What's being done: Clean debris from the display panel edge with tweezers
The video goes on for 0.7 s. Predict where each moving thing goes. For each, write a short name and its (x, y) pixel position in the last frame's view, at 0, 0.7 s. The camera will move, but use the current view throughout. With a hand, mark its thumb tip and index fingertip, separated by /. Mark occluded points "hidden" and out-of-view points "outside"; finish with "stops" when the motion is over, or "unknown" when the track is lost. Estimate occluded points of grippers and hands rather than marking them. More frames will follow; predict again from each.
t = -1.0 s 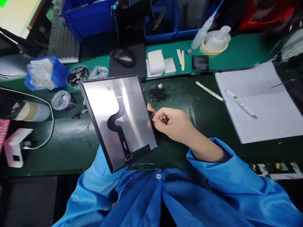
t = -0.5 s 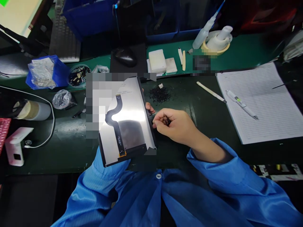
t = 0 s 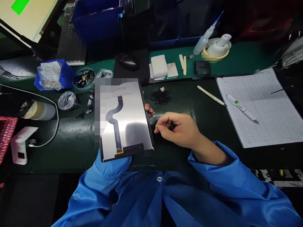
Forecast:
right hand: (159, 128)/(157, 129) (170, 108)/(166, 108)

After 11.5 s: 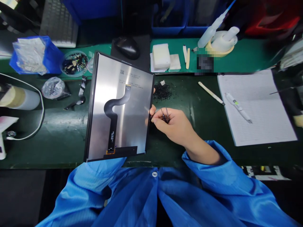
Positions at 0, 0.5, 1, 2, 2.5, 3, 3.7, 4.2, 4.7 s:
silver display panel with black flex cable: hidden (117, 110) hidden hidden hidden hidden (114, 110) (108, 117) (114, 116)
small metal tweezers: (152, 117) (156, 115) (150, 115) (148, 117) (148, 117) (148, 115) (148, 117) (146, 118) (146, 117)
right hand: (153, 121)/(155, 125) (157, 115)/(151, 115) (154, 119)/(145, 112) (152, 120)/(146, 116) (152, 120)/(146, 116) (153, 119)/(145, 116) (153, 121)/(146, 118) (147, 126)/(147, 123) (150, 120)/(146, 118)

